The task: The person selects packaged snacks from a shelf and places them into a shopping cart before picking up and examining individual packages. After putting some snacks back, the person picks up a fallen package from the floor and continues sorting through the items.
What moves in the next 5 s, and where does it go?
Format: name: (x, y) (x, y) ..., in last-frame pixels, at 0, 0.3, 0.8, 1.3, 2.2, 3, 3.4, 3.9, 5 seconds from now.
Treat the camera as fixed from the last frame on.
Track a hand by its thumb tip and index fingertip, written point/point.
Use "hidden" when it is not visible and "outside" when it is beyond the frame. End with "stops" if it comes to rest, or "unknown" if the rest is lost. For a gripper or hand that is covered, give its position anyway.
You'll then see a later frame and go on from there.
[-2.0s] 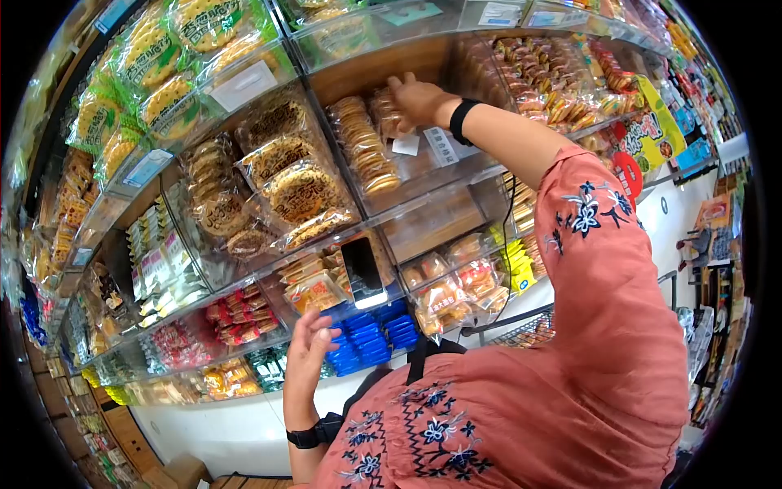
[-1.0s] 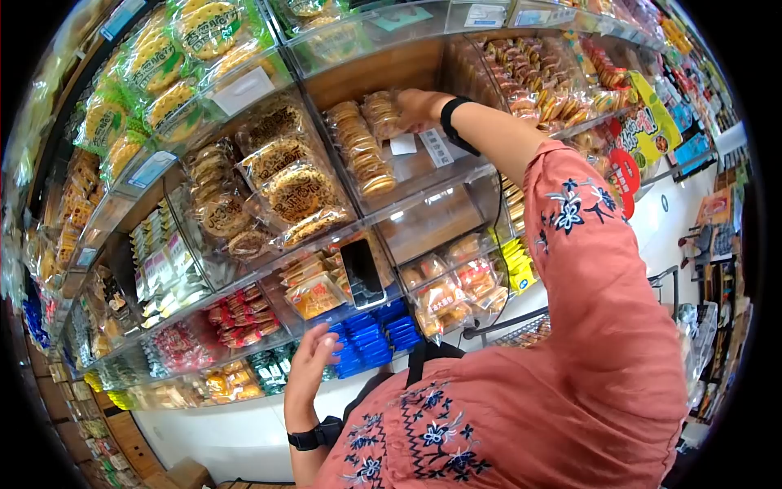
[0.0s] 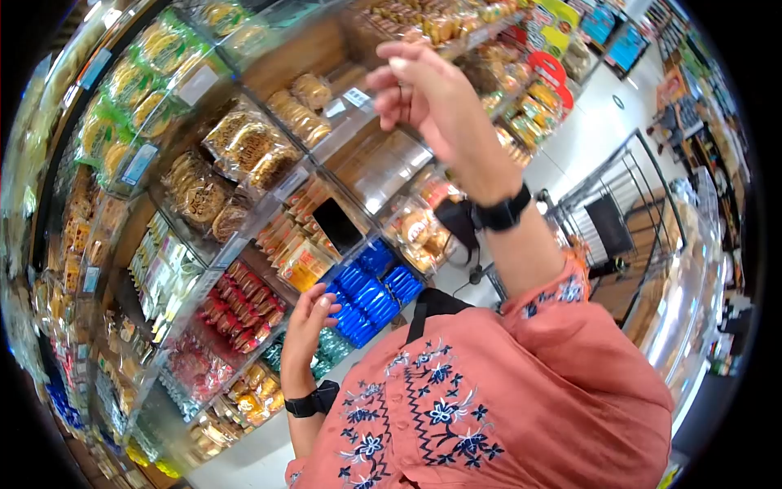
wrapped round biscuit pack: hidden hidden hidden (535, 292) (574, 304) (558, 296) (563, 302) stops
wrapped round biscuit pack: hidden hidden hidden hidden hidden (552, 334) (549, 329) (576, 333) (570, 321)
left hand: (323, 298)/(325, 286) (374, 304)/(373, 293) (459, 293)/(453, 283) (497, 305)/(485, 297) (572, 302)/(570, 300) (558, 295)/(554, 290) (562, 300)/(559, 299) (566, 305)/(563, 303) (565, 307)/(560, 306)
right hand: (401, 62)/(384, 55) (450, 244)/(440, 235) (537, 305)/(539, 300) (534, 294)/(538, 291) (588, 314)/(577, 316) (556, 327)/(558, 327) (549, 329)/(557, 327) (586, 341)/(582, 325) (582, 318)/(575, 323)

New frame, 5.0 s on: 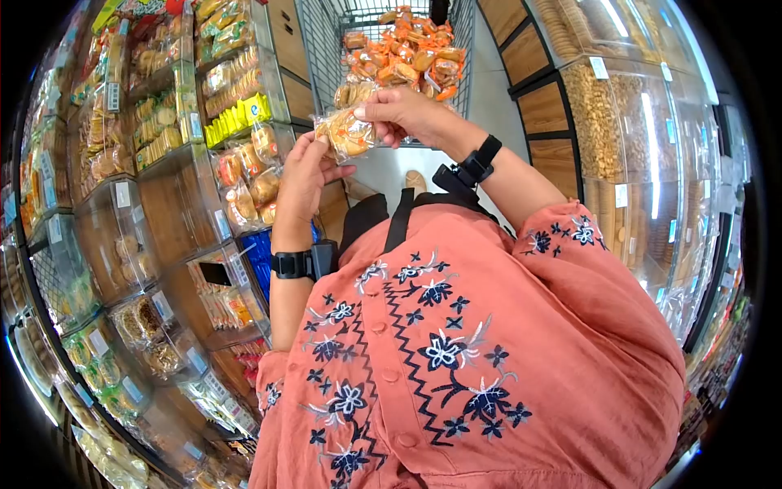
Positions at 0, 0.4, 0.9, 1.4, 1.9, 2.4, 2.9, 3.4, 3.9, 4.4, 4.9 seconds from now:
wrapped round biscuit pack: (351, 132) (352, 128) (332, 134) (291, 140) (270, 155) (286, 145) (283, 125) (286, 105) (280, 121) hidden hidden
wrapped round biscuit pack: hidden hidden hidden hidden (373, 96) (378, 98) (357, 85) (309, 99) (306, 117) (303, 121) (247, 151)
left hand: (323, 134)/(334, 131) (306, 130)/(320, 125) (303, 120)/(325, 121) (282, 135)/(296, 132) (254, 149)/(272, 145) (269, 140)/(286, 137) (274, 121)/(283, 116) (285, 100)/(299, 95) (275, 114)/(297, 110) (269, 121)/(300, 108) (237, 154)/(249, 142)
right hand: (359, 110)/(369, 121) (357, 103)/(362, 113) (319, 116)/(329, 115) (366, 73)/(368, 72) (373, 91)/(371, 89) (378, 97)/(374, 94) (382, 76)/(368, 76) (326, 91)/(317, 80) (303, 105)/(311, 95) (297, 113)/(320, 100) (342, 84)/(346, 88)

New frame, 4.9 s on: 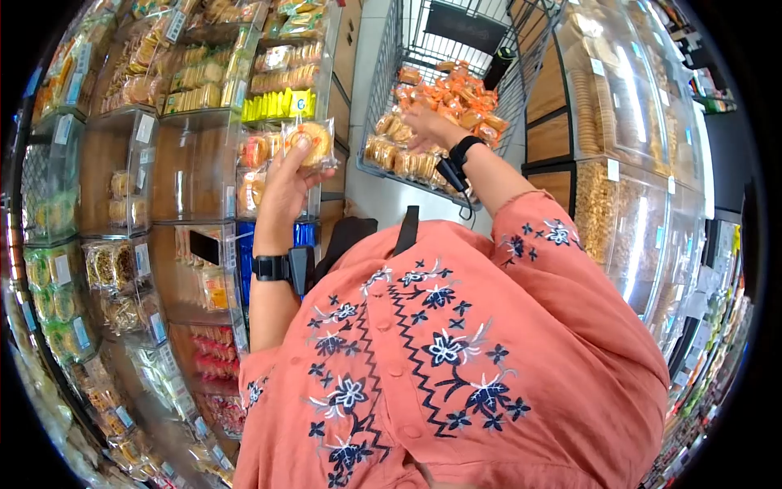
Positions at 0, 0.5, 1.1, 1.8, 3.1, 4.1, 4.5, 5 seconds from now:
wrapped round biscuit pack: (310, 143) (286, 168) (329, 150) (243, 183) hidden hidden hidden hidden
wrapped round biscuit pack: hidden (403, 131) (410, 100) (275, 160) (119, 241) (105, 161) (120, 161) (123, 160)
left hand: (304, 141)/(313, 135) (281, 165)/(288, 156) (322, 148)/(330, 141) (231, 185)/(247, 166) (111, 269)/(111, 237) (115, 202)/(99, 206) (121, 194)/(109, 195) (121, 193)/(111, 193)
right hand: (402, 116)/(402, 121) (402, 131)/(400, 130) (435, 109)/(425, 81) (286, 154)/(284, 152) (116, 256)/(110, 223) (111, 163)/(94, 157) (124, 158)/(104, 162) (128, 159)/(107, 161)

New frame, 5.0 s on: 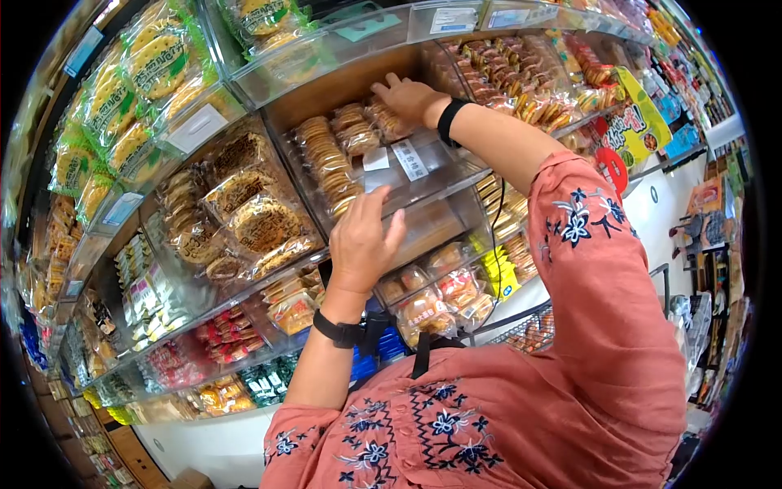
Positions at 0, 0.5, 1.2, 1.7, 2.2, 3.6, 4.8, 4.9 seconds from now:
wrapped round biscuit pack: hidden hidden hidden hidden hidden (508, 438) (543, 448) (543, 447)
left hand: (397, 214)/(387, 191) (397, 214)/(386, 197) (397, 214)/(388, 201) (401, 234)/(394, 214) (457, 355)/(460, 334) (512, 434)/(512, 419) (541, 451)/(553, 435) (546, 442)/(552, 427)
right hand: (400, 133)/(378, 89) (401, 129)/(398, 90) (396, 120)/(401, 86) (444, 100)/(428, 92) (639, 483)/(632, 481) (514, 439)/(512, 432) (550, 451)/(550, 438) (551, 453)/(551, 439)

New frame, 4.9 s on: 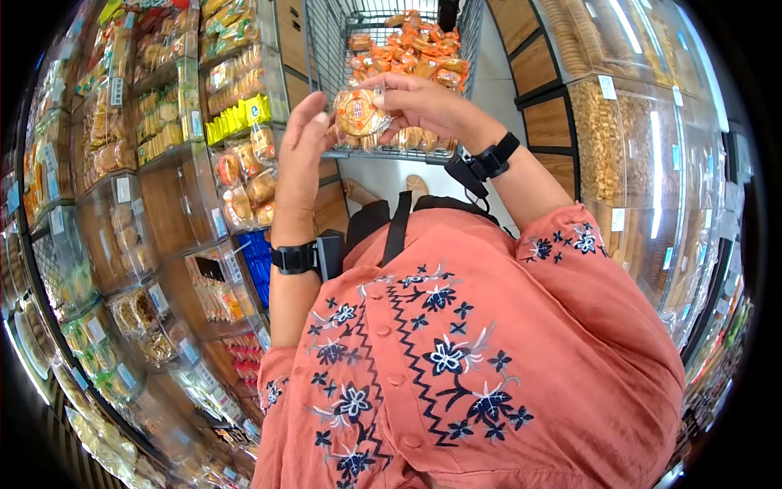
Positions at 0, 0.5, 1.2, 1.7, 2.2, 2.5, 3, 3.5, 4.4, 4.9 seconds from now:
wrapped round biscuit pack: (359, 112) (348, 124) (317, 150) (329, 147) (320, 145) (312, 146) (333, 126) (324, 140) hidden hidden
wrapped round biscuit pack: hidden hidden (409, 133) (409, 133) (404, 132) (402, 114) (377, 125) (344, 132) (315, 134) (299, 149)
left hand: (322, 116)/(325, 96) (330, 123)/(335, 114) (303, 149)/(308, 144) (309, 150)/(318, 143) (303, 148)/(312, 140) (297, 150)/(303, 141) (318, 129)/(322, 122) (326, 141)/(336, 136) (304, 135)/(311, 131) (288, 151)/(294, 147)
right hand: (378, 97)/(358, 92) (376, 100)/(365, 93) (400, 135)/(412, 122) (404, 133)/(414, 124) (396, 134)/(406, 122) (409, 113)/(409, 111) (389, 105)/(374, 103) (356, 116)/(362, 120) (361, 91)/(373, 100) (394, 129)/(403, 135)

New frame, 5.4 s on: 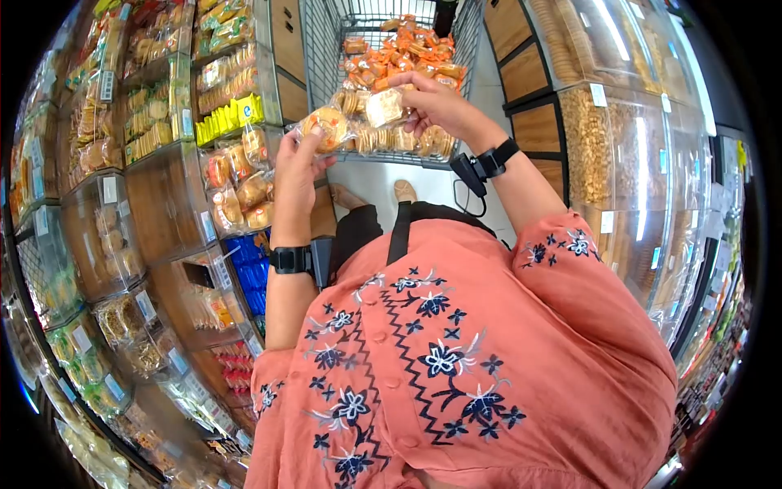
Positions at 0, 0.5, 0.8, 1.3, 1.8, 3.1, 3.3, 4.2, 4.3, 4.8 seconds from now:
wrapped round biscuit pack: (386, 108) (361, 128) (356, 134) (356, 119) (326, 141) (323, 146) (332, 139) (272, 162) hidden hidden
wrapped round biscuit pack: hidden hidden hidden hidden hidden (426, 127) (400, 102) (298, 151) (284, 158) (181, 251)
left hand: (317, 129)/(316, 127) (342, 134)/(344, 129) (337, 139)/(341, 131) (320, 137)/(323, 133) (312, 141)/(316, 137) (310, 147)/(316, 144) (319, 140)/(324, 137) (264, 160)/(284, 146) (250, 169)/(271, 152) (171, 271)/(173, 235)
right hand: (401, 100)/(393, 93) (364, 118)/(362, 107) (359, 122)/(358, 115) (371, 112)/(371, 114) (372, 109)/(376, 114) (427, 124)/(421, 116) (420, 95)/(407, 92) (286, 146)/(282, 133) (273, 156)/(272, 139) (183, 264)/(164, 218)

